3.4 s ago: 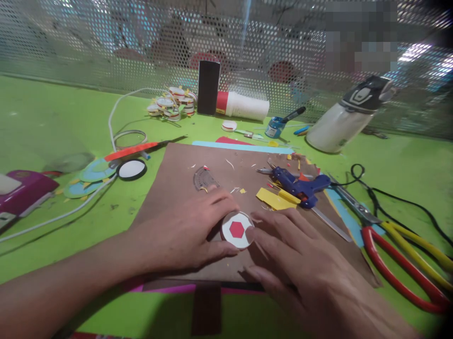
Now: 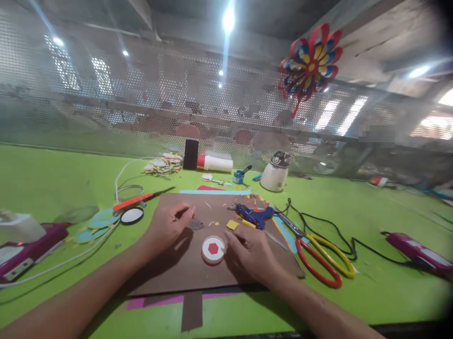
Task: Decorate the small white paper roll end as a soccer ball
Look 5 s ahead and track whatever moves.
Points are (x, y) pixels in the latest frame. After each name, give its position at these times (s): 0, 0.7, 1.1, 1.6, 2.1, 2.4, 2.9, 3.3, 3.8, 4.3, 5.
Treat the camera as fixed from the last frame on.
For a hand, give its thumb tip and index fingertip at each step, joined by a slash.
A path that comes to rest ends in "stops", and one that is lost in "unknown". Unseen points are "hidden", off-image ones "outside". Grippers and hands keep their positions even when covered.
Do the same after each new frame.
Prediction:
left hand: (193, 210)/(191, 221) (194, 227)/(201, 229) (195, 229)/(202, 232) (196, 229)/(202, 233) (197, 231)/(203, 235) (198, 232)/(202, 236) stops
right hand: (228, 231)/(241, 250) (243, 211)/(253, 229) (246, 193)/(254, 210) (280, 191)/(282, 204) (290, 195)/(292, 206) (297, 185)/(297, 191) (293, 180)/(295, 178) (293, 186)/(294, 186) (297, 185)/(295, 188) (289, 190)/(290, 190) (294, 187)/(294, 190)

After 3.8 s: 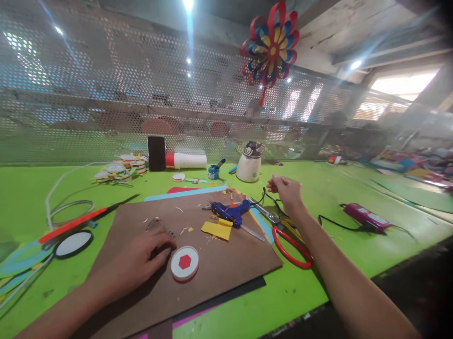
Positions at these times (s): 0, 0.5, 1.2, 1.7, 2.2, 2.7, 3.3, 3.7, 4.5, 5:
blue hot glue gun: (230, 212) (230, 212) (230, 212) (230, 212) (230, 212) (234, 208) (239, 182) (247, 183) (251, 184) (228, 194)
silver translucent pen: hidden hidden hidden hidden hidden (217, 207) (217, 207) (217, 207) (228, 191) (162, 217)
left hand: (169, 247)/(175, 253) (170, 247)/(174, 251) (170, 246)/(174, 252) (171, 247)/(177, 253) (169, 248)/(177, 253) (168, 248)/(176, 252) (169, 248)/(177, 252) (181, 215)/(187, 217) (219, 196)/(217, 191) (151, 221)/(155, 220)
right hand: (269, 174)/(268, 177) (263, 181)/(264, 180) (267, 177)/(268, 179) (228, 205)/(227, 201) (236, 207)/(236, 204) (248, 208)/(243, 210) (243, 186)/(242, 180) (253, 190)/(252, 186) (256, 194)/(254, 191) (237, 199)/(237, 193)

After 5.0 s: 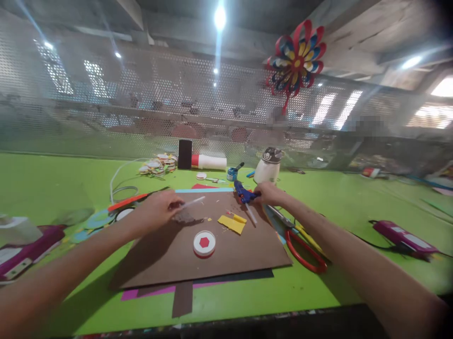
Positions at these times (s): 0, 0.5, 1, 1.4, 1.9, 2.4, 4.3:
silver translucent pen: (189, 203) (198, 217) (200, 221) (196, 214) (202, 208) (224, 204) (252, 207)
left hand: (180, 206)/(183, 207) (189, 221)/(191, 222) (192, 224)/(194, 223) (192, 219)/(192, 219) (195, 213)/(197, 212) (213, 212)/(209, 206) (188, 276)/(204, 255)
right hand: (253, 200)/(253, 194) (249, 198)/(249, 192) (250, 201)/(250, 195) (251, 201)/(251, 196) (240, 194)/(240, 197) (208, 205)/(205, 211) (236, 207)/(237, 211)

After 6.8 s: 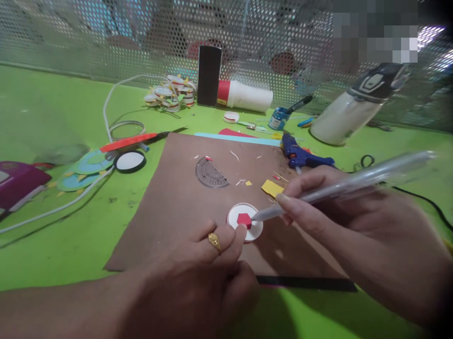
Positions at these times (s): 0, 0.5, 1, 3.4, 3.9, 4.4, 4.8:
silver translucent pen: (343, 186) (300, 186) (298, 189) (296, 186) (298, 184) (302, 182) (298, 185)
right hand: (272, 199)/(280, 205) (254, 196)/(260, 208) (251, 199)/(260, 211) (251, 195)/(260, 203) (254, 194)/(261, 202) (258, 190)/(263, 202) (253, 192)/(261, 199)

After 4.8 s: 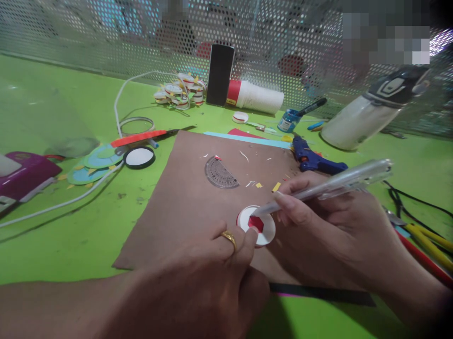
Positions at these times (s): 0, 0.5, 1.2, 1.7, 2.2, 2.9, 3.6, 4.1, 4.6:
silver translucent pen: (322, 189) (322, 189) (323, 191) (326, 189) (331, 190) (339, 194) (343, 198) (347, 198) (364, 197)
left hand: (247, 287)/(239, 285) (245, 282)/(238, 286) (240, 279)/(236, 278) (239, 276)/(237, 280) (244, 274)/(243, 267) (242, 279)/(231, 274) (240, 279)/(233, 274) (247, 279)/(234, 280) (243, 277)/(234, 275)
right hand: (271, 195)/(278, 202) (270, 196)/(278, 201) (268, 200)/(277, 203) (273, 196)/(280, 202) (282, 195)/(287, 208) (287, 201)/(290, 214) (292, 204)/(293, 217) (291, 204)/(295, 218) (296, 202)/(298, 216)

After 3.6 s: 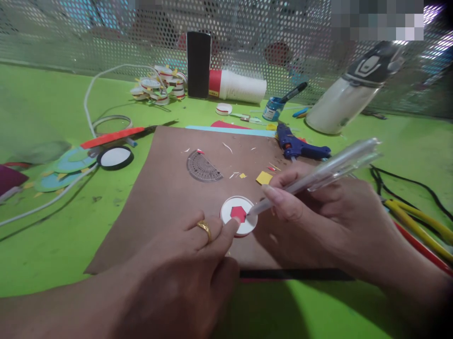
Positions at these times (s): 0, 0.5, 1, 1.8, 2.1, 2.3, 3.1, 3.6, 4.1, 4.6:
silver translucent pen: (314, 179) (317, 178) (331, 175) (318, 185) (323, 180) (321, 181) (339, 183) (314, 190) (335, 191) (323, 205)
left hand: (224, 270)/(219, 266) (230, 269)/(219, 271) (227, 268)/(219, 267) (223, 271)/(212, 278) (225, 274)/(214, 278) (225, 271)/(215, 279) (231, 254)/(217, 273) (228, 249)/(214, 268) (226, 248)/(215, 269) (226, 248)/(218, 265)
right hand: (266, 190)/(269, 204) (266, 190)/(271, 204) (269, 187)/(273, 201) (262, 198)/(270, 214) (267, 192)/(278, 211) (267, 191)/(278, 211) (272, 193)/(278, 204) (265, 198)/(271, 208) (272, 198)/(281, 216) (263, 209)/(267, 226)

